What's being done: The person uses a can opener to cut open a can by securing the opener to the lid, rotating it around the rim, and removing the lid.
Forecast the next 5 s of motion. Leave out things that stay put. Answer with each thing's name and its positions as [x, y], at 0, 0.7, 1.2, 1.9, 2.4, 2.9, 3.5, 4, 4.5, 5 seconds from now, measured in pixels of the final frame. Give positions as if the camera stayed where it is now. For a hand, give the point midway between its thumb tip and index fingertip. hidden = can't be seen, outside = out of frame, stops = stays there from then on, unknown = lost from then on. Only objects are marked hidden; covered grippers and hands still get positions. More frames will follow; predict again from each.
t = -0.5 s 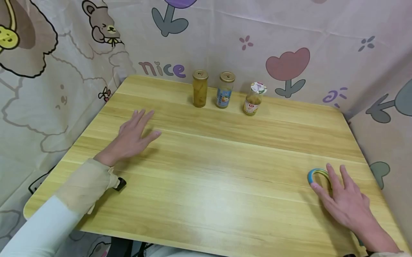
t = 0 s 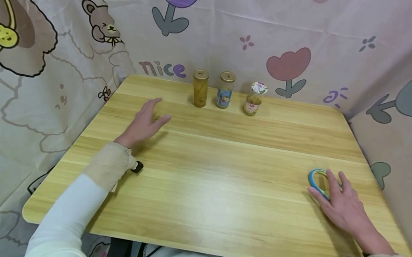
tall glass jar with yellow contents: [200, 91] [200, 91] [200, 91] [200, 91] [201, 89] [201, 88] [200, 90] [198, 95] [195, 103] [189, 110]
gold jar lid with white underside: [201, 74] [201, 74] [201, 74] [201, 74] [202, 74] [201, 75] [200, 76] [198, 81] [195, 89] [189, 97]
blue and yellow jar opener: [324, 186] [324, 186] [324, 186] [324, 186] [324, 186] [324, 186] [323, 181] [319, 179] [309, 175] [300, 174]
left hand: [159, 106] [179, 93] [187, 90] [197, 85] [198, 82] [197, 83] [197, 85] [196, 89] [194, 96] [190, 106]
right hand: [319, 181] [318, 182] [318, 182] [318, 181] [318, 182] [317, 181] [315, 178] [314, 173] [303, 169] [292, 172]

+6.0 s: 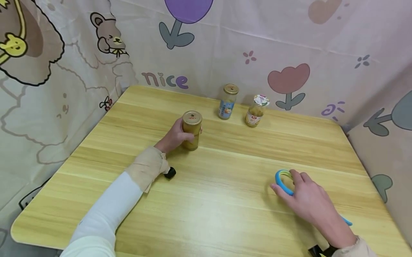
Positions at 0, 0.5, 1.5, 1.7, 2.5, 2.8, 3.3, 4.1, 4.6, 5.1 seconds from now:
tall glass jar with yellow contents: [191, 131] [189, 134] [189, 141] [189, 142] [188, 144] [187, 148] [190, 152] stops
gold jar lid with white underside: [192, 118] [190, 121] [189, 128] stops
blue and yellow jar opener: [293, 188] [290, 186] [249, 163] [242, 158] [214, 140] [210, 135] [206, 133] [200, 133] stops
left hand: [191, 130] [195, 132] [194, 141] [195, 143] [193, 140] [194, 140] [194, 137] [190, 133] stops
right hand: [280, 180] [276, 178] [231, 160] [221, 155] [194, 140] [189, 135] [185, 133] [179, 133] stops

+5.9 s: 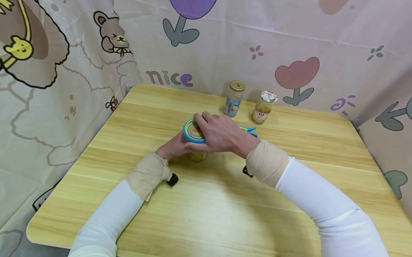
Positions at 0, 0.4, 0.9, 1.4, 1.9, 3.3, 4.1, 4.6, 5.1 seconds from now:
gold jar lid with white underside: [196, 130] [196, 132] [196, 132] [196, 134] [195, 135] [204, 134] [225, 149] [223, 166] [214, 176]
blue and yellow jar opener: [209, 131] [209, 131] [208, 131] [208, 131] [207, 131] [218, 128] [238, 143] [232, 167] [231, 179]
left hand: [199, 134] [198, 136] [199, 139] [201, 141] [200, 144] [202, 147] [200, 151] stops
right hand: [187, 135] [187, 136] [187, 136] [186, 138] [186, 138] [196, 137] [217, 152] [215, 174] [208, 180]

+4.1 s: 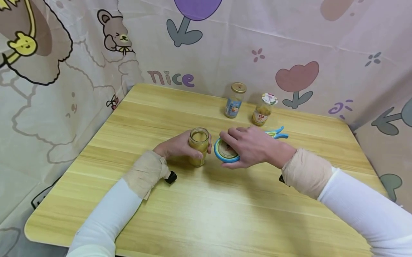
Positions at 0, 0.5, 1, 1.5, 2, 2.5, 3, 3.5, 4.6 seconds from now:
gold jar lid with white underside: [227, 149] [225, 166] [215, 177] [206, 188] [203, 187] [203, 187] [203, 187] [200, 187] [190, 186]
blue and yellow jar opener: [240, 144] [233, 167] [233, 180] [222, 193] [219, 189] stops
right hand: [219, 153] [217, 174] [210, 180] [198, 190] [193, 192] [193, 192] [193, 192] [196, 192] [197, 193]

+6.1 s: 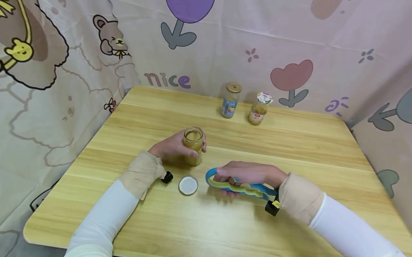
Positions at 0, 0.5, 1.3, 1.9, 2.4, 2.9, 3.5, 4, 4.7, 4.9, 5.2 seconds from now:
blue and yellow jar opener: [236, 186] [266, 157] [328, 132] [336, 133] [341, 137] [345, 139] [347, 139] [347, 138] [363, 139] [370, 139] [381, 138]
left hand: [196, 150] [196, 150] [195, 149] [195, 148] [196, 147] [196, 148] [196, 148] [196, 148] [195, 148] [194, 143] [187, 121]
right hand: [214, 182] [254, 146] [351, 121] [354, 124] [354, 133] [360, 136] [363, 135] [362, 135] [380, 135] [388, 137] [397, 131]

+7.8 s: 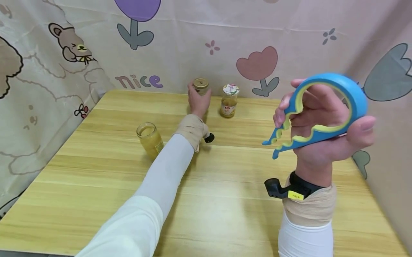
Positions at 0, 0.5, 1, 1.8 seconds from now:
blue and yellow jar opener: [319, 113] [315, 115] [303, 123] [270, 125]
blue-label jar with gold lid: [201, 95] [200, 101] [199, 111] [202, 126]
left hand: [198, 83] [199, 89] [199, 100] [206, 116]
right hand: [336, 107] [331, 107] [306, 106] [269, 108]

